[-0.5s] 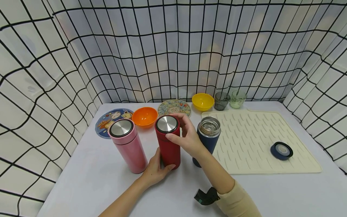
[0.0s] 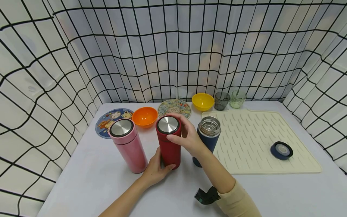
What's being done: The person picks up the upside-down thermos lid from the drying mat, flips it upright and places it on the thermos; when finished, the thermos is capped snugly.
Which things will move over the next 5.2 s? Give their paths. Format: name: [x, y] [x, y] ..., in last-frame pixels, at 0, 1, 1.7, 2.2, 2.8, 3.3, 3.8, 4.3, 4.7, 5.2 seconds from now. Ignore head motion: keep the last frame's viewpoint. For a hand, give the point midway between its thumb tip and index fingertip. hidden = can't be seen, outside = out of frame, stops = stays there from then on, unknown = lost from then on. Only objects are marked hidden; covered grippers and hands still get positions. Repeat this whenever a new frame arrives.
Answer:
left hand: [165, 154] [165, 154] [166, 155] [164, 153] [157, 157] [177, 174] [192, 164] [195, 156] [193, 155] [192, 153]
right hand: [161, 124] [162, 122] [163, 123] [166, 121] [177, 138] [216, 154] [239, 141] [264, 137] [273, 145] [274, 144]

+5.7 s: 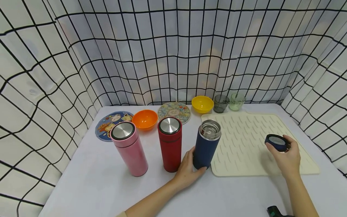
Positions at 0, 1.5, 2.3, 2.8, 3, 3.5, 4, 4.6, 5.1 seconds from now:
navy blue thermos lid: [278, 143] [223, 122] [212, 123] stops
right hand: [268, 139] [217, 121] [202, 123] [205, 123] [206, 124] [205, 129] [206, 123] [206, 126] [203, 126]

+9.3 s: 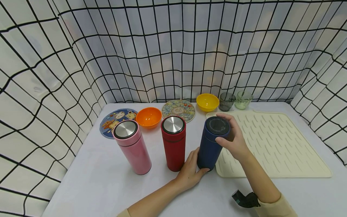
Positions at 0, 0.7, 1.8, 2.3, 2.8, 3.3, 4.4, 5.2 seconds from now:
right hand: [211, 125] [211, 123] [211, 126] [210, 124] [209, 124] [208, 126] [205, 128] [204, 129]

